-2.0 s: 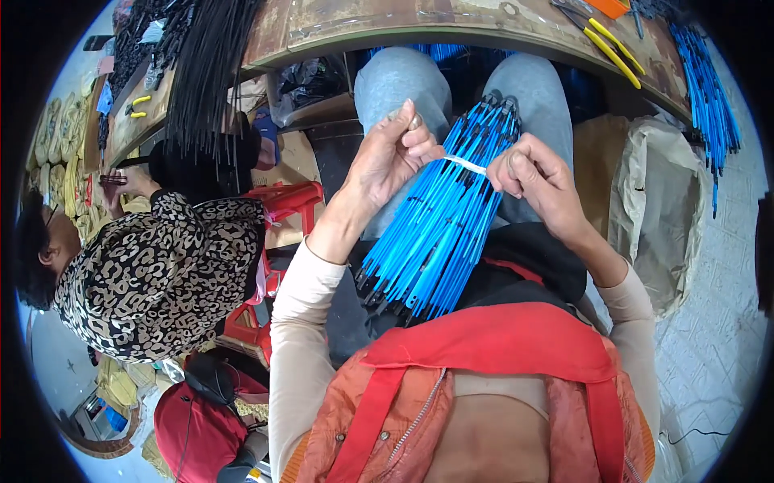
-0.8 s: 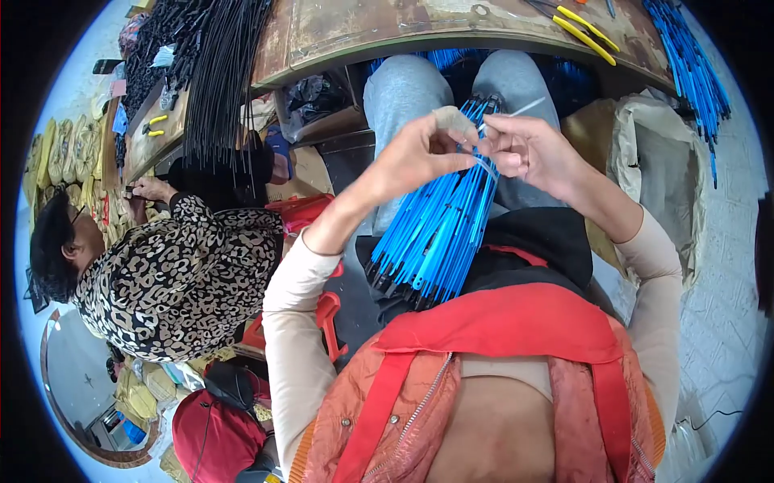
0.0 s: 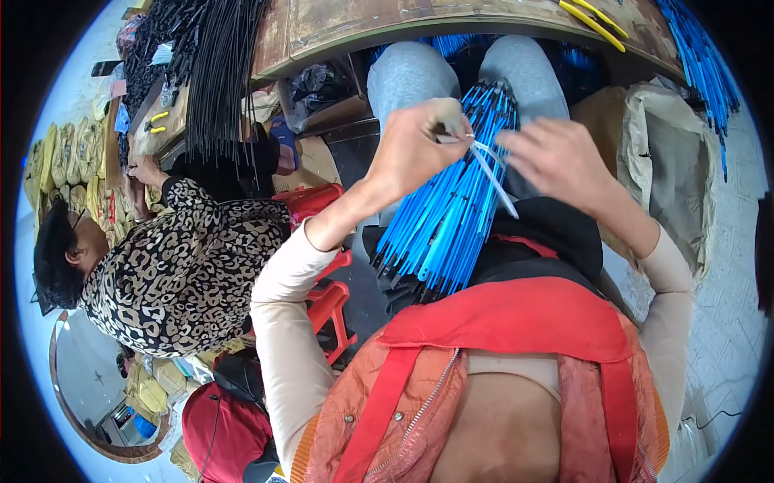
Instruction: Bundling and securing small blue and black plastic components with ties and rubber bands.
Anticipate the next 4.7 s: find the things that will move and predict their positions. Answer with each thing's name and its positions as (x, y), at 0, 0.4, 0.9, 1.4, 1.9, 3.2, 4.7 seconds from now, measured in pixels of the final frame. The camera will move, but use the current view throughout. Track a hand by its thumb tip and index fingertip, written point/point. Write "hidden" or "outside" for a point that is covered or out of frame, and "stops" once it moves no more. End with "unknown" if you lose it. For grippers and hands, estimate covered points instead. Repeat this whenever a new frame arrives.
large bundle of blue and black ribs: (450, 193) (446, 189) (457, 192) (464, 197) (485, 136) hidden hidden
white plastic tie strip: (483, 151) (481, 140) (477, 147) (459, 159) hidden hidden hidden
left hand: (467, 145)/(460, 136) (467, 129)/(470, 118) (458, 151)/(444, 146) (431, 105)/(430, 102) (328, 102)/(347, 100) (453, 127)/(457, 115) (475, 180)/(484, 146)
right hand: (513, 162)/(513, 149) (484, 126)/(477, 121) (506, 146)/(505, 139) (510, 180)/(453, 180) (530, 143)/(482, 98) (451, 104)/(440, 94) (497, 160)/(490, 142)

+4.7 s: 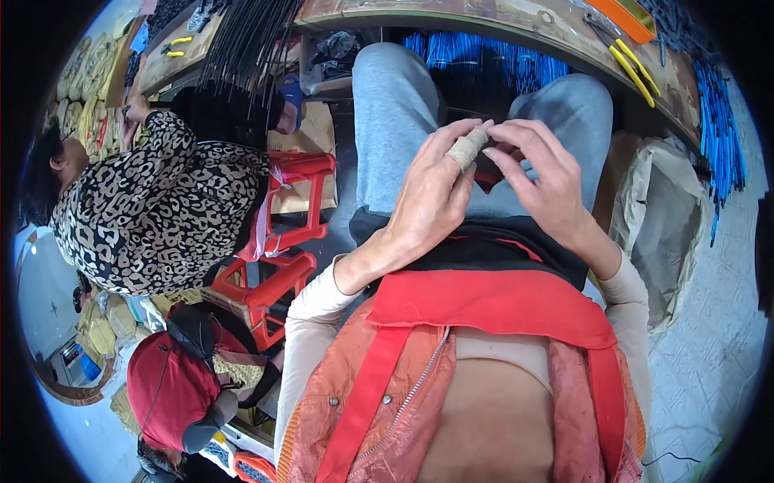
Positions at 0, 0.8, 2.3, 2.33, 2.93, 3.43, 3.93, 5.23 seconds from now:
left hand: (469, 170)/(488, 135) (481, 171)/(498, 127) (459, 146)/(481, 128) (460, 148)/(480, 132) (460, 167)/(484, 158) (495, 174)/(530, 185) (569, 167)/(593, 177) (457, 85)/(483, 85)
right hand: (499, 154)/(496, 132) (508, 141)/(510, 125) (485, 137)/(479, 116) (484, 139)/(479, 118) (491, 158)/(492, 154) (531, 193)/(532, 187) (595, 187)/(602, 175) (492, 80)/(494, 62)

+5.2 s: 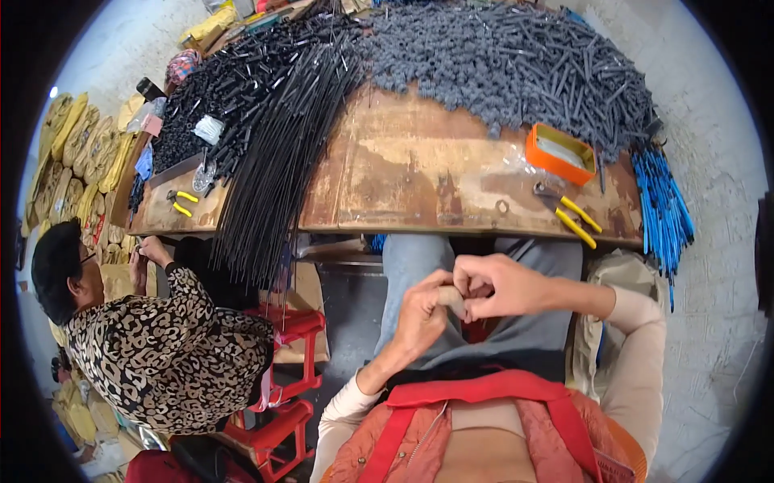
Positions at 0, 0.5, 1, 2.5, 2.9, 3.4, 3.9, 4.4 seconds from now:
small bunch of blue and black ribs: hidden hidden hidden hidden hidden (688, 211) (665, 325) (613, 303)
left hand: (443, 305)/(463, 307) (475, 325)/(498, 312) (528, 318)/(564, 292) (565, 308)/(579, 290) (569, 303)/(589, 256) (600, 260)/(603, 244) (622, 289)/(622, 277) (620, 291)/(618, 288)
right hand: (470, 311)/(472, 295) (507, 310)/(488, 295) (586, 308)/(573, 283) (674, 285)/(678, 279) (664, 192)/(669, 193) (692, 209)/(690, 205) (677, 321)/(673, 313) (612, 320)/(611, 313)

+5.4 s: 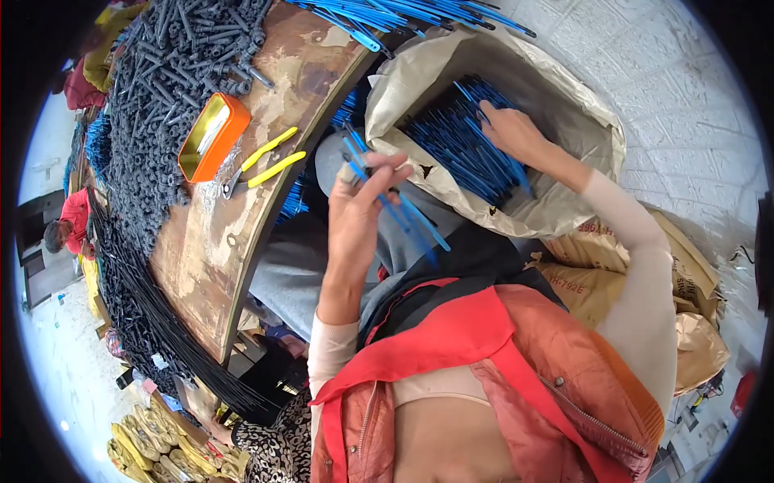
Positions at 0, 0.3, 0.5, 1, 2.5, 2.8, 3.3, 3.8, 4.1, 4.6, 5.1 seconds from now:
small bunch of blue and black ribs: (389, 199) (403, 150) (403, 171) (307, 245) (306, 234) (332, 193) (335, 173) (299, 229) (302, 270) (326, 216) (323, 219)
left hand: (387, 169)/(384, 153) (413, 137)/(402, 126) (355, 145)/(356, 136) (276, 244)/(268, 223) (290, 222)/(283, 205) (331, 170)/(333, 157) (350, 150)/(339, 136) (193, 232)/(201, 206) (285, 300)/(274, 277) (303, 198)/(305, 179) (302, 200)/(305, 178)
right hand: (485, 126)/(485, 115) (436, 146)/(441, 125) (417, 161)/(430, 153) (444, 172)/(446, 156) (458, 142)/(464, 140) (501, 119)/(492, 118) (389, 154)/(383, 189) (440, 99)/(435, 106) (455, 162)/(461, 158) (481, 150)/(499, 168) (500, 132)/(508, 129)

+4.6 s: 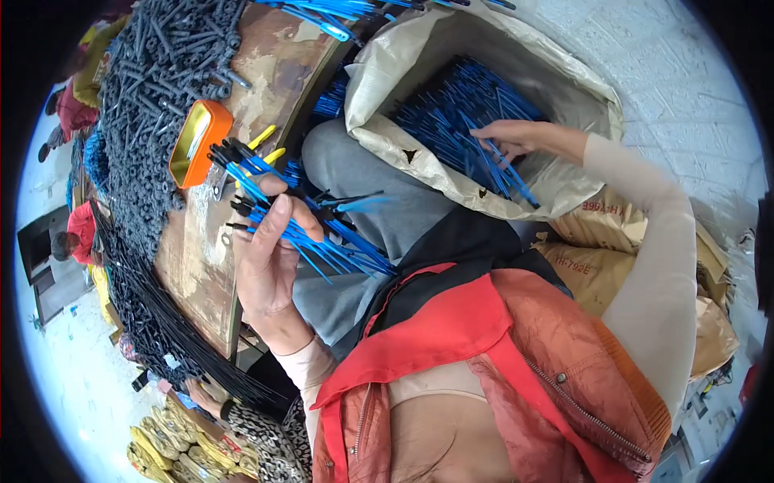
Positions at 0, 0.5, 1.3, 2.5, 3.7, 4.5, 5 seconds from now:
small bunch of blue and black ribs: (300, 217) (298, 221) (299, 225) (277, 186) (266, 237) (296, 173) (283, 179)
left hand: (275, 204)/(277, 183) (275, 205)/(278, 183) (268, 211)/(272, 188) (217, 131)/(210, 121) (256, 232)/(246, 202) (276, 139)/(276, 121) (256, 165)/(241, 146)
right hand: (469, 132)/(489, 149) (489, 112)/(496, 109) (446, 87)/(447, 87) (312, 164)/(347, 145) (493, 112)/(493, 112) (472, 125)/(477, 146) (417, 152)/(416, 167)

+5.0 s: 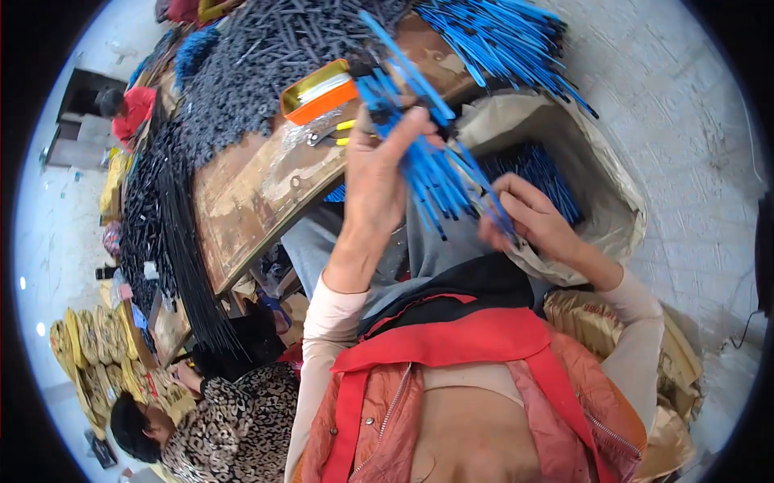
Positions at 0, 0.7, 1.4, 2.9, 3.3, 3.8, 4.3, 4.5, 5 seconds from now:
small bunch of blue and black ribs: (414, 147) (361, 208) (341, 207) (289, 228) (283, 212) (293, 226) (285, 216) (281, 218) (278, 223)
thin metal wire: hidden hidden hidden hidden hidden hidden (263, 197) (251, 180) (264, 197)
left hand: (415, 122)/(407, 104) (357, 198)/(358, 183) (354, 182)/(348, 168) (291, 217)/(287, 200) (269, 203)/(282, 181) (286, 205)/(287, 184) (288, 210)/(274, 178) (289, 210)/(280, 183) (276, 203)/(274, 184)
right hand: (509, 182)/(500, 194) (535, 200)/(538, 195) (526, 173)/(526, 179) (323, 102)/(320, 95) (339, 79)/(339, 74) (340, 72)/(340, 67) (281, 195)/(264, 194) (270, 184)/(257, 179) (284, 200)/(274, 198)

